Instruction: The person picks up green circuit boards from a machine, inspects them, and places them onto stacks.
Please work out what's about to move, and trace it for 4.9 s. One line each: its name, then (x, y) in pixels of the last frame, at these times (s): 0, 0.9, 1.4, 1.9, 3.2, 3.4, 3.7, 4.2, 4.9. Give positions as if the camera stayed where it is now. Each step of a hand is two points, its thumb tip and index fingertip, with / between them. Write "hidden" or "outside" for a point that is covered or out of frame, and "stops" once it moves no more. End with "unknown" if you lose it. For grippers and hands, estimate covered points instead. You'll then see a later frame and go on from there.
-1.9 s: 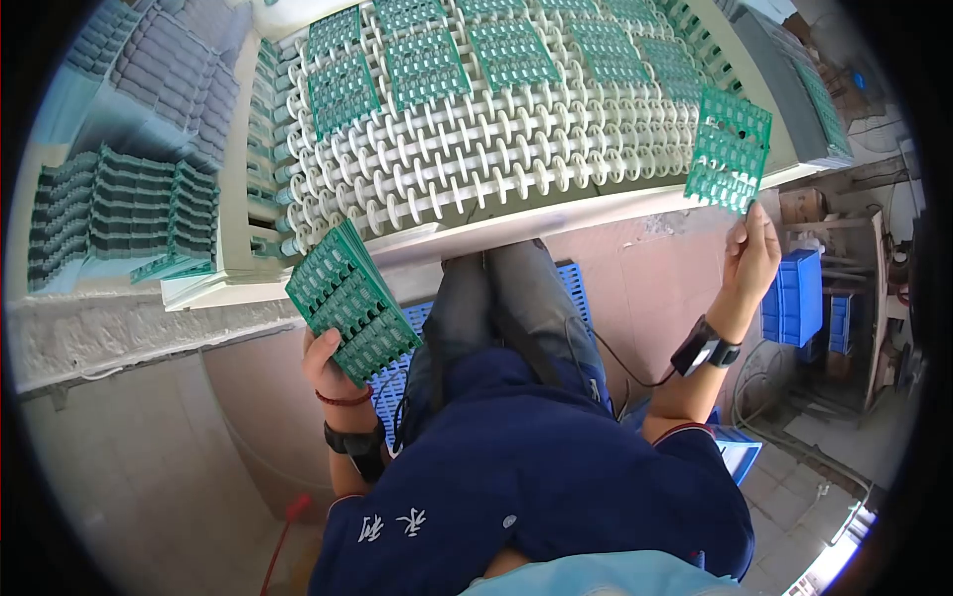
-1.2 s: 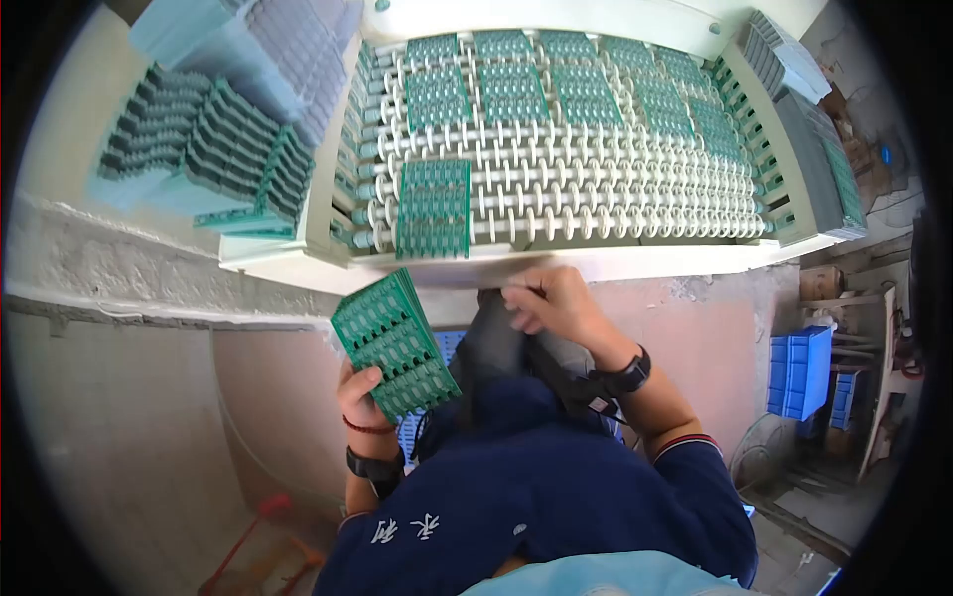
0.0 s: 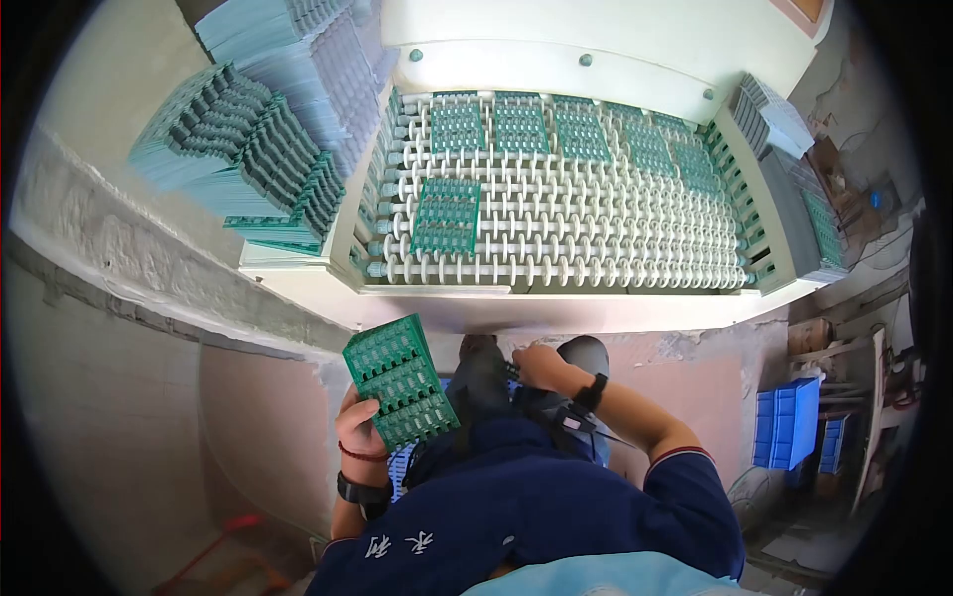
small stack of green circuit boards: (401, 381) (455, 341) (466, 329) (511, 319) (423, 368) (408, 370) (419, 363) (421, 354) (445, 315)
green circuit board: hidden (547, 212) (547, 212) (547, 212) (547, 212) (547, 212) (529, 156) (531, 115) (531, 115)
green circuit board: hidden hidden (615, 213) (589, 112) stops
green circuit board: hidden hidden hidden hidden (452, 253) (433, 251) (433, 251) (432, 232) (457, 187)
left hand: (373, 403)/(394, 359) (436, 354)/(444, 320) (456, 334)/(463, 308) (495, 332)/(504, 299) (389, 393)/(419, 340) (374, 394)/(402, 344) (388, 384)/(418, 333) (394, 375)/(416, 327) (430, 332)/(433, 296)
right hand: (525, 369)/(523, 363) (545, 326)/(555, 313) (645, 226)/(649, 236) (588, 312)/(587, 310) (486, 276)/(480, 279) (533, 239)/(526, 227) (540, 210)/(543, 199) (467, 274)/(460, 246) (484, 309)/(493, 320)

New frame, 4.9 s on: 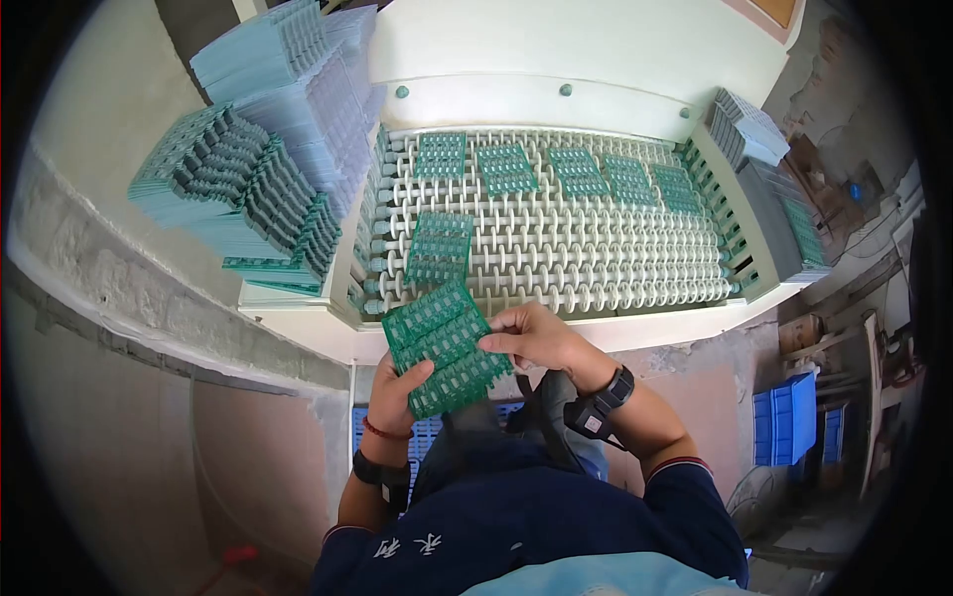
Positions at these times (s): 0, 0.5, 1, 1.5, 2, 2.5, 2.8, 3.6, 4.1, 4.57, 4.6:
small stack of green circuit boards: (444, 349) (452, 361) (493, 330) (482, 341) (480, 349) (416, 382) (440, 361) (443, 341) (484, 338) (481, 350) (479, 351)
green circuit board: hidden (585, 234) (595, 201) stops
green circuit board: hidden hidden (582, 268) (642, 207) stops
green circuit board: hidden hidden hidden (690, 235) (686, 200) stops
green circuit board: hidden hidden hidden hidden hidden (437, 287) (445, 248) stops
dark green circuit board: hidden hidden hidden hidden hidden hidden hidden (582, 262) (654, 235) stops
left hand: (431, 365)/(431, 331) (427, 372)/(439, 344) (480, 340)/(482, 314) (468, 350)/(473, 327) (471, 359)/(474, 332) (388, 403)/(407, 362) (420, 373)/(428, 345) (425, 357)/(426, 332) (466, 353)/(469, 324) (474, 360)/(478, 334) (470, 362)/(474, 335)
right hand: (481, 341)/(490, 350) (606, 240)/(611, 247) (603, 273)/(599, 280) (714, 238)/(718, 244) (524, 358)/(524, 364) (467, 306)/(468, 316) (479, 351)/(482, 358) (607, 259)/(616, 273) (629, 285)/(624, 285) (696, 262)/(691, 270) (709, 256)/(705, 265)

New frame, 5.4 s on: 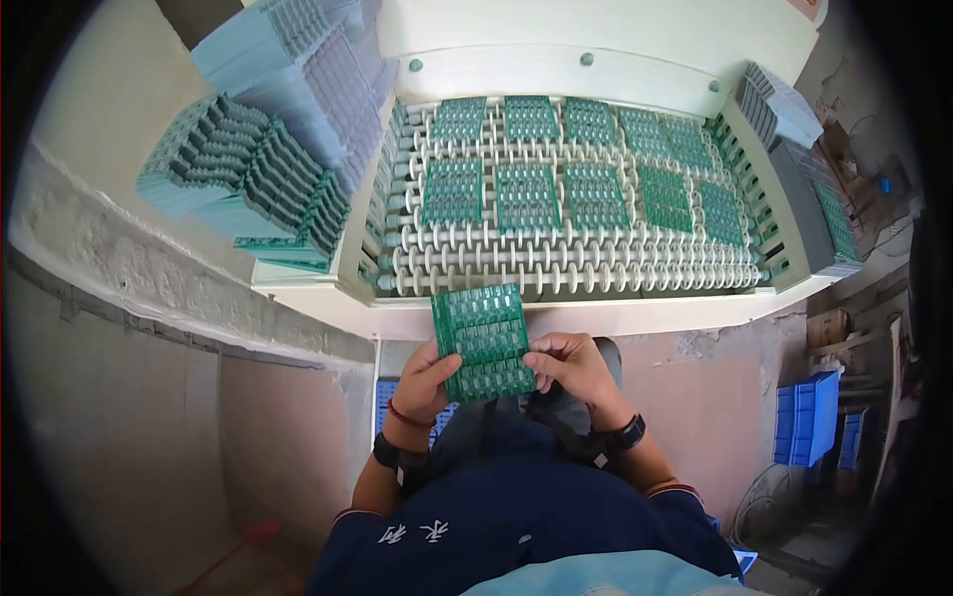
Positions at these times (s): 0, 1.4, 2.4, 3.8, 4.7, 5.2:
green circuit board: hidden (431, 258) (458, 110) stops
green circuit board: hidden (486, 263) (548, 157) stops
green circuit board: hidden (595, 251) (636, 228) (584, 118) stops
green circuit board: hidden hidden (683, 237) (645, 127) stops
dark green circuit board: hidden hidden hidden (750, 221) (723, 202) (694, 128)
green circuit board: hidden hidden hidden (632, 264) (453, 276) (448, 266)
left hand: (457, 357)/(476, 329) (485, 295)/(466, 246) (657, 306)/(662, 254) (608, 285)/(618, 272) (453, 296)/(429, 257) (484, 326)/(471, 280)
right hand: (527, 358)/(526, 361) (623, 257)/(624, 271) (712, 248)/(717, 258) (669, 263)/(664, 266) (721, 219)/(737, 209) (503, 302)/(522, 278)

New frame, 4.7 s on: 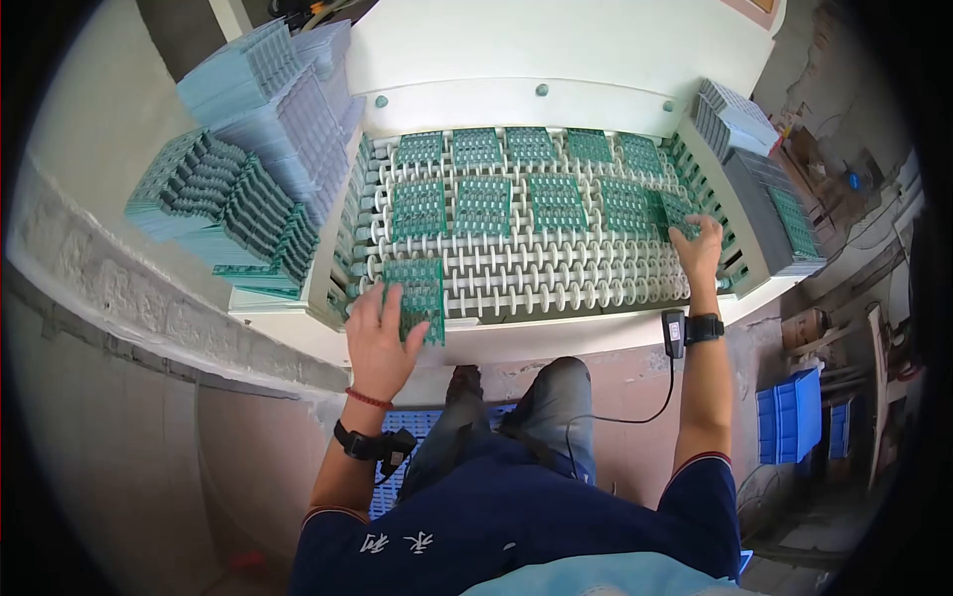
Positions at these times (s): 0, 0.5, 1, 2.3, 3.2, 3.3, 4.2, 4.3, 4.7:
dark green circuit board: (675, 216) (633, 148) stops
green circuit board: (412, 299) (408, 290) (419, 274) (406, 218) stops
green circuit board: hidden (473, 280) (463, 206) stops
small stack of green circuit boards: hidden hidden hidden (472, 275) (440, 328) (436, 332) (438, 324) (441, 327) (442, 351)
green circuit board: (794, 222) (794, 222) (794, 222) (794, 222) (606, 186) (538, 228) (520, 218) (520, 218) (534, 204)
green circuit board: hidden hidden hidden hidden hidden hidden (591, 217) (583, 198) (583, 198)
left hand: (414, 318)/(391, 283) (445, 346)/(431, 304) (441, 348)/(431, 303) (479, 312)/(484, 284) (428, 343)/(442, 324) (421, 344)/(435, 329) (428, 329)/(437, 313) (429, 334)/(440, 317) (418, 370)/(440, 336)
right hand: (674, 233)/(690, 221) (460, 322)/(477, 299) (737, 244)/(779, 226) (487, 339)/(528, 263) (630, 229)/(627, 214) (553, 248)/(562, 241) (605, 233)/(618, 221) (561, 247)/(566, 215) (528, 263)/(531, 227)

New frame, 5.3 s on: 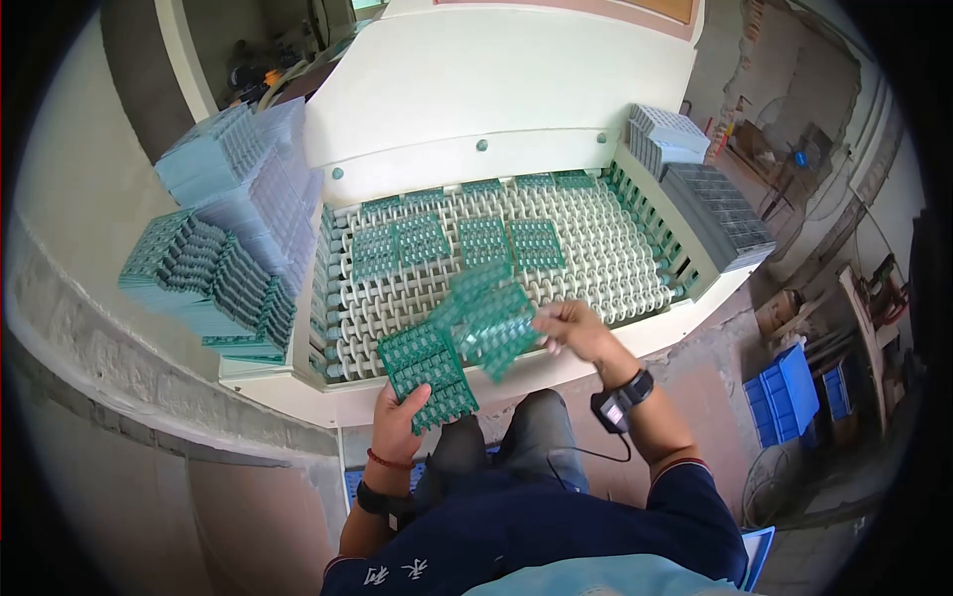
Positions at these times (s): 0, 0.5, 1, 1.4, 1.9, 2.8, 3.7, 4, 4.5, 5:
small stack of green circuit boards: (426, 375) (397, 398) (377, 400) (388, 382) (361, 391) (391, 389) (421, 381) (405, 368) hidden hidden
green circuit board: (493, 320) (609, 224) (545, 209) (545, 209) (545, 209) (545, 209) (545, 209) (545, 209) (545, 209) hidden
green circuit board: hidden hidden (375, 329) (375, 305) stops
green circuit board: hidden hidden hidden hidden (471, 298) (501, 261) stops
green circuit board: hidden hidden hidden hidden hidden (624, 262) (566, 239) stops
green circuit board: hidden hidden hidden hidden hidden hidden hidden hidden (385, 355) (380, 285)
green circuit board: hidden hidden hidden hidden hidden hidden hidden hidden (466, 343) (444, 269)
left hand: (425, 386)/(426, 368) (371, 423)/(393, 394) (356, 426)/(368, 404) (371, 398)/(378, 384) (357, 403)/(363, 395) (374, 406)/(387, 390) (402, 397)/(417, 383) (385, 381)/(397, 372) (375, 367)/(355, 348) (318, 360)/(289, 342)
right hand: (534, 320)/(533, 328) (634, 242)/(634, 251) (423, 356)/(421, 363) (426, 379)/(430, 388) (523, 309)/(531, 319) (655, 268)/(662, 269) (460, 399)/(462, 408) (466, 385)/(466, 394) (494, 349)/(496, 359) (512, 344)/(515, 349)

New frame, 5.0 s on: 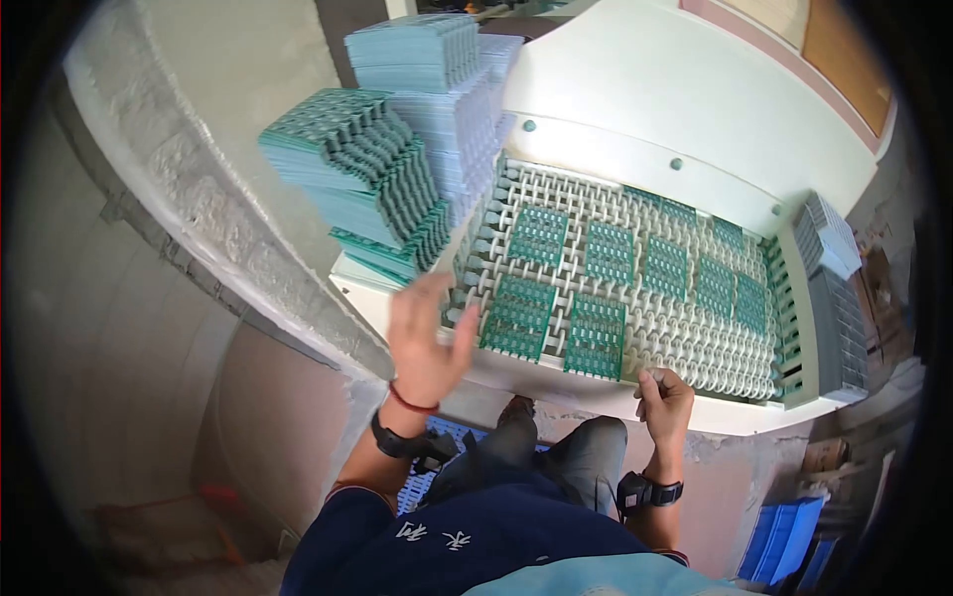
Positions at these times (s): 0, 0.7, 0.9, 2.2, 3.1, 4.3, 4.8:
thick stack of green circuit boards: (328, 127) (342, 128) (338, 136) (589, 353) (564, 344) (583, 350) (589, 351)
green circuit board: hidden hidden hidden hidden (671, 298) (692, 251) (692, 251)
left hand: (470, 307)/(449, 277) (260, 138)/(298, 169) (265, 138)/(305, 163) (571, 374)/(559, 357) (561, 358)/(571, 329) (579, 364)/(585, 335) (585, 367)/(590, 336)
right hand: (642, 371)/(640, 377) (372, 137)/(404, 107) (339, 203)/(377, 142) (618, 385)/(616, 360) (670, 328)/(666, 339) (647, 363)/(644, 368) (641, 368)/(635, 377)

